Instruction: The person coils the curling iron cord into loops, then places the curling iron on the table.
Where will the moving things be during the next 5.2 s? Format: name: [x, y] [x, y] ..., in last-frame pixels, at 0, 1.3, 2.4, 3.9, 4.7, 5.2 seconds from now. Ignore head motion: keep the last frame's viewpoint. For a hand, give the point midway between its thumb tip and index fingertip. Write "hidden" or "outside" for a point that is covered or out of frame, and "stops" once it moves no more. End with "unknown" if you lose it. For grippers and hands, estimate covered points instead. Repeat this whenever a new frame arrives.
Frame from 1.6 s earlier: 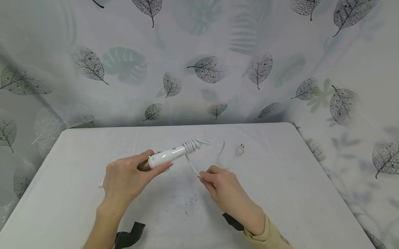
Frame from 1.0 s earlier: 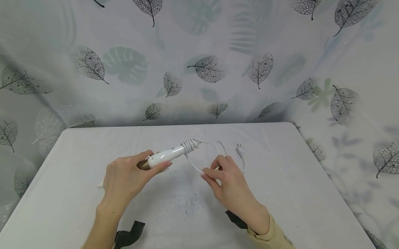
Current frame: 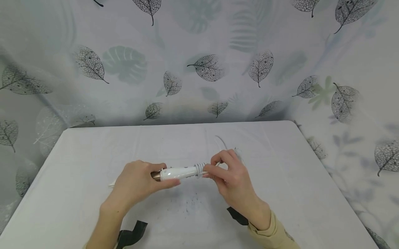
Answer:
white curling iron with cord: [165, 174] [170, 183] [163, 167] [151, 155] [158, 166] [172, 184]
left hand: [175, 177] [178, 190] [172, 171] [159, 157] [168, 169] [180, 192]
right hand: [205, 173] [204, 177] [200, 191] [203, 169] [201, 172] [203, 174]

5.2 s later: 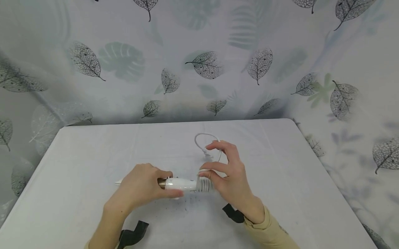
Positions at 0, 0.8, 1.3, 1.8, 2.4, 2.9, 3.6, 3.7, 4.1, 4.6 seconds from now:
white curling iron with cord: [170, 183] [173, 187] [170, 178] [169, 173] [161, 163] [152, 157] [153, 156] [152, 156] [147, 154] [142, 153]
left hand: [178, 191] [181, 193] [179, 184] [178, 177] [170, 167] [161, 160] [161, 159] [161, 158] [156, 156] [152, 154]
right hand: [201, 173] [211, 164] [205, 165] [199, 176] [197, 179] [200, 181] [204, 183] [203, 184] [205, 182] [206, 175]

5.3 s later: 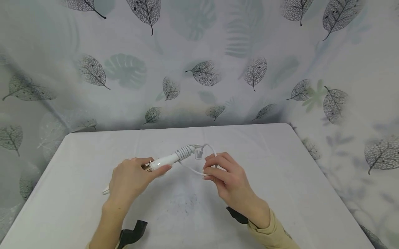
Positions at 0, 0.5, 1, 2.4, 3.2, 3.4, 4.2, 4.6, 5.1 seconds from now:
white curling iron with cord: [155, 165] [160, 171] [160, 173] [176, 194] [173, 181] [171, 178] [157, 161] [151, 157] [149, 157]
left hand: [163, 164] [170, 176] [169, 176] [183, 202] [183, 186] [180, 182] [166, 163] [160, 159] [157, 158]
right hand: [206, 174] [210, 171] [215, 165] [215, 162] [209, 165] [210, 172] [206, 176] [206, 171] [200, 176]

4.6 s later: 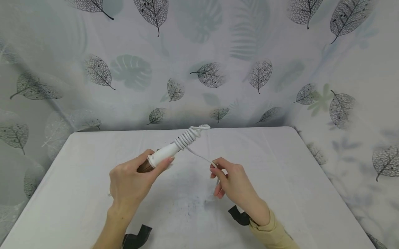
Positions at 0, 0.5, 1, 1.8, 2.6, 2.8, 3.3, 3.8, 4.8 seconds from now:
white curling iron with cord: [156, 158] [154, 158] [162, 166] [177, 189] [182, 200] [181, 199] [179, 182] [172, 167] [175, 185]
left hand: [164, 160] [162, 159] [171, 166] [180, 198] [186, 210] [187, 208] [188, 188] [180, 172] [179, 195]
right hand: [210, 174] [204, 178] [209, 176] [209, 177] [210, 181] [208, 181] [203, 179] [201, 185] [205, 187]

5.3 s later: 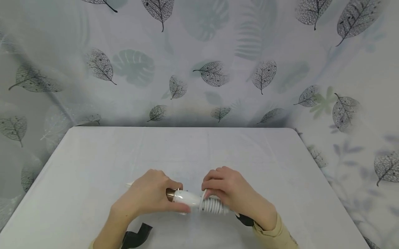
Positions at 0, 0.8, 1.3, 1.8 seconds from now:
white curling iron with cord: [180, 197] [179, 181] [182, 176] hidden
left hand: [184, 207] [185, 186] [186, 182] unknown
right hand: [204, 194] [206, 179] [207, 187] unknown

